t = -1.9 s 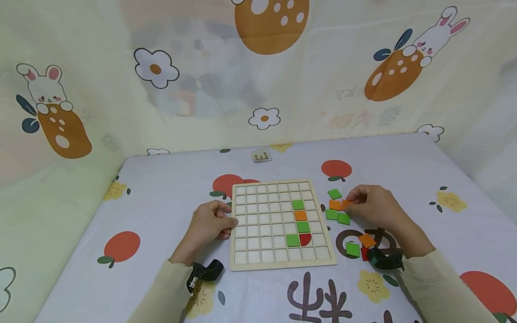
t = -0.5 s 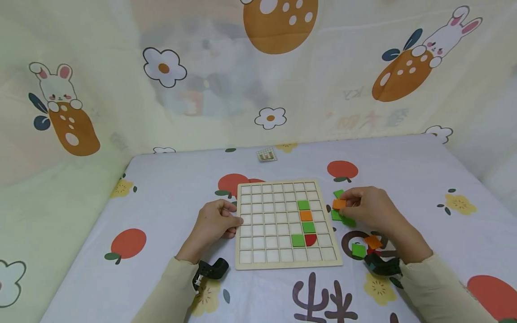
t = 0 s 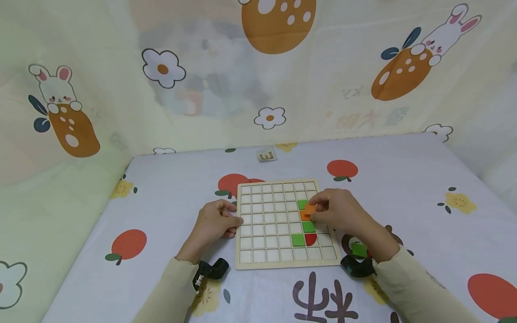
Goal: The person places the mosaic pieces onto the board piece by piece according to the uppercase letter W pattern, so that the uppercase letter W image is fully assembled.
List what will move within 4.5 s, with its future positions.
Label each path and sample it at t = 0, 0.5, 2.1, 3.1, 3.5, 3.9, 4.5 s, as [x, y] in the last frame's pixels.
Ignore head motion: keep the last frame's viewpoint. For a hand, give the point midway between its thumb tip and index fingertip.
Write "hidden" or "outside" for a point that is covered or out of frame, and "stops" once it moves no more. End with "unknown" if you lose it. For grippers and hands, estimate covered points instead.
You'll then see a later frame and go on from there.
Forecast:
orange square tile: [309, 210] [297, 212] [282, 217] stops
right hand: [317, 210] [305, 213] [291, 217] [290, 216] [289, 211] [307, 198] [346, 190]

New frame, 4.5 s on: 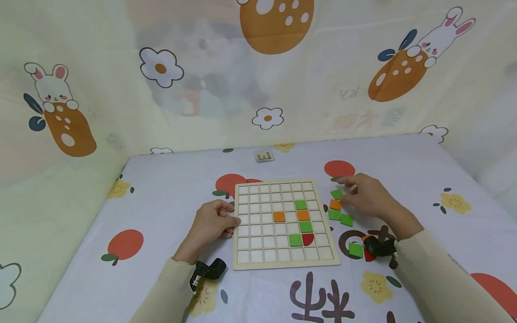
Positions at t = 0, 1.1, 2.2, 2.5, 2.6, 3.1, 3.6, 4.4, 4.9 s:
green square tile: [337, 194] [332, 195] [324, 195] [310, 204] [303, 211] [289, 224] [284, 226] stops
right hand: [343, 190] [340, 192] [329, 195] [317, 205] [311, 211] [296, 224] [292, 226] stops

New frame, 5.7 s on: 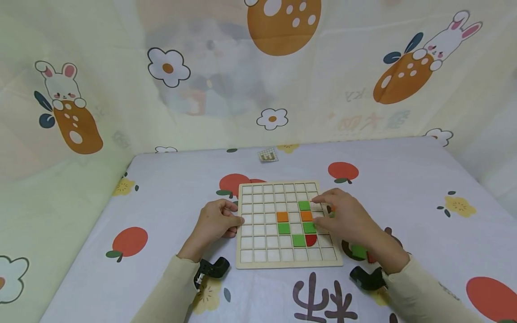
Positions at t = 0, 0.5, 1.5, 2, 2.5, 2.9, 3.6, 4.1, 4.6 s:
orange square tile: [337, 207] [336, 208] [331, 208] [332, 204] [321, 209] [299, 228] [286, 238] stops
right hand: [319, 209] [340, 205] [335, 205] [338, 205] [326, 210] [307, 228] [294, 237] stops

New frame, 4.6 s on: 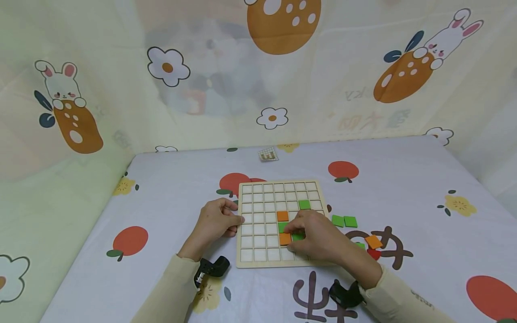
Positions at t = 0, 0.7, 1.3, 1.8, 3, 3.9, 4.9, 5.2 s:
right hand: [293, 238] [293, 238] [293, 238] [298, 229] [353, 219] [352, 221] [355, 226] [357, 227]

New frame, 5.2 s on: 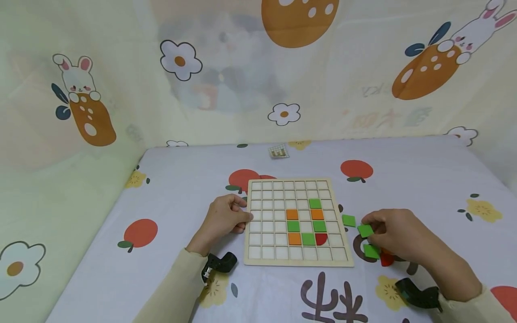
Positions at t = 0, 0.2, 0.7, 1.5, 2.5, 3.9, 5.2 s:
green square tile: [365, 231] [365, 230] [341, 225] [297, 229] [281, 237] stops
right hand: [369, 230] [369, 230] [346, 227] [305, 231] [291, 237] [290, 238] [338, 213]

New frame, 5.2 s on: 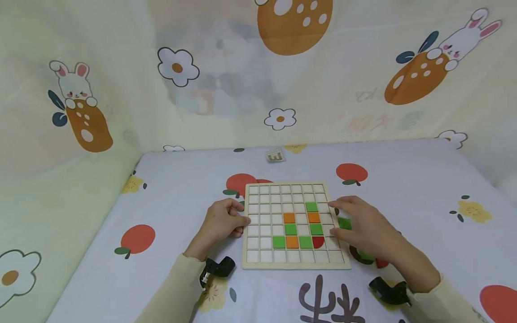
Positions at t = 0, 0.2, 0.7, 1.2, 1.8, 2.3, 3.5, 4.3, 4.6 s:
green square tile: [345, 223] [345, 223] [345, 225] [343, 224] [348, 232] [334, 219] [273, 206] [265, 208] [265, 208]
right hand: [334, 215] [345, 218] [348, 226] [347, 221] [352, 232] [339, 220] [283, 206] [275, 209] [275, 209]

